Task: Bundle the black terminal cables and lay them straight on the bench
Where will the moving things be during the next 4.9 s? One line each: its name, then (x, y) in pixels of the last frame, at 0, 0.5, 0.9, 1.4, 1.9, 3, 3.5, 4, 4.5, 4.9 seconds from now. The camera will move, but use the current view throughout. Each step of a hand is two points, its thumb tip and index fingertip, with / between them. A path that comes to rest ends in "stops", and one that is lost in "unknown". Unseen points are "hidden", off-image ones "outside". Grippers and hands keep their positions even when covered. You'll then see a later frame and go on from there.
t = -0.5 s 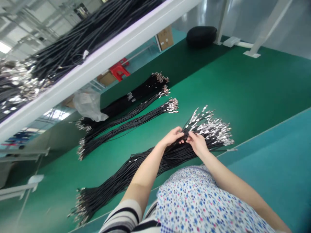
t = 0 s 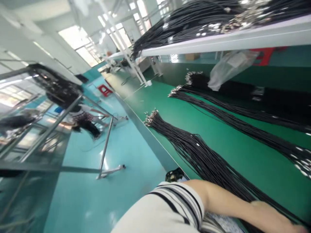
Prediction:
bundle of black cables with metal terminals: (211, 165) (201, 159) (171, 134) (162, 125) (154, 121) (152, 123) (155, 126) stops

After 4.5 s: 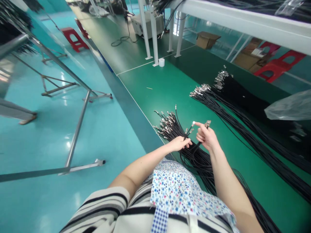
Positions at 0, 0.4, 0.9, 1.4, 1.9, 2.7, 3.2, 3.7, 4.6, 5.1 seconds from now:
bundle of black cables with metal terminals: (200, 161) (199, 159) (199, 160) (197, 159) (191, 146) (188, 137) (185, 143) (186, 147) (193, 148) (189, 148)
left hand: (190, 138)/(192, 144) (190, 136)/(190, 147) (189, 140)/(190, 147) (190, 143)/(188, 149) (171, 118)/(174, 123) (175, 107)/(177, 109) (177, 117)/(179, 124) (173, 133)/(171, 139) (182, 119)/(180, 118) (168, 127)/(170, 134)
right hand: (199, 124)/(195, 123) (187, 130)/(186, 131) (190, 129)/(187, 130) (198, 125)/(195, 128) (183, 113)/(186, 114) (179, 118)/(181, 118) (179, 112)/(178, 115) (168, 133)/(165, 130) (185, 132)/(189, 137) (181, 125)/(182, 128)

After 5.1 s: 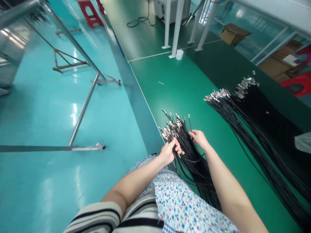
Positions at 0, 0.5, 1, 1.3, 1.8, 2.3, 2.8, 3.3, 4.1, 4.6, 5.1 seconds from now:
left hand: (177, 137)/(177, 145) (185, 138)/(183, 136) (176, 135)/(177, 145) (181, 136)/(181, 136) (182, 135)/(181, 143) (181, 133)/(180, 139) (190, 137)/(188, 137) (183, 137)/(182, 140) (181, 133)/(179, 140) (183, 141)/(183, 146) (181, 140)/(176, 147)
right hand: (190, 133)/(190, 137) (188, 148)/(189, 150) (185, 132)/(187, 133) (192, 132)/(194, 134) (187, 140)/(188, 143) (190, 135)/(192, 137) (191, 140)/(191, 142) (193, 137)/(196, 139) (187, 135)/(188, 137) (189, 145)/(189, 148) (186, 138)/(188, 139)

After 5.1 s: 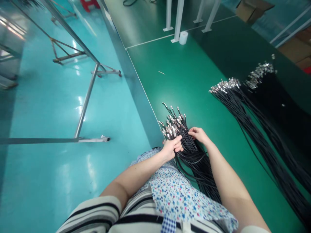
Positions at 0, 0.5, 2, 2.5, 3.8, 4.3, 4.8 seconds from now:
bundle of black cables with metal terminals: (196, 161) (196, 161) (200, 170) (203, 166) (200, 169) (198, 171) (195, 160)
left hand: (182, 136)/(176, 143) (185, 132)/(180, 138) (183, 134)/(183, 137) (187, 137)/(185, 144) (187, 133)/(188, 131) (184, 140)/(185, 142) (181, 136)/(177, 142)
right hand: (188, 133)/(189, 134) (199, 132)/(201, 134) (190, 154)/(190, 155) (197, 152)/(196, 155) (196, 150)/(196, 152) (187, 150)/(189, 156) (188, 132)/(188, 133)

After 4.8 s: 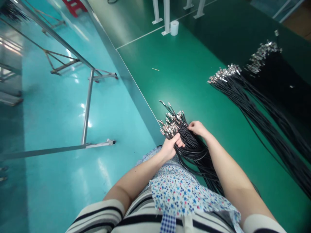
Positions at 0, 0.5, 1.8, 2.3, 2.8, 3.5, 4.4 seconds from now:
bundle of black cables with metal terminals: (198, 157) (203, 164) (202, 162) (203, 161) (200, 160) (202, 159) (205, 163)
left hand: (180, 134)/(177, 140) (188, 134)/(186, 133) (204, 138)/(203, 137) (200, 130)/(196, 128) (186, 145)/(182, 146) (186, 136)/(181, 140) (193, 139)/(192, 138)
right hand: (189, 128)/(189, 129) (193, 142)/(195, 145) (202, 131)/(203, 132) (199, 141)/(201, 144) (191, 131)/(193, 133) (197, 136)/(201, 136) (208, 145)/(207, 147)

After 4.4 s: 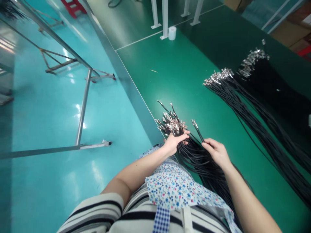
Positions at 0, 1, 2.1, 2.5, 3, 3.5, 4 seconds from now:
bundle of black cables with metal terminals: (199, 159) (199, 167) (206, 179) (206, 189) (211, 182) (210, 183) (201, 171)
left hand: (188, 137)/(188, 135) (187, 148)/(184, 151) (183, 147)/(180, 150) (190, 152)/(189, 150) (189, 144)/(188, 147) (186, 153)/(185, 153) (190, 153)/(185, 157)
right hand: (202, 143)/(201, 145) (193, 142)/(193, 140) (207, 155)/(207, 155) (199, 163)/(198, 162) (207, 166)/(204, 167) (204, 176)/(207, 180) (183, 131)/(184, 132)

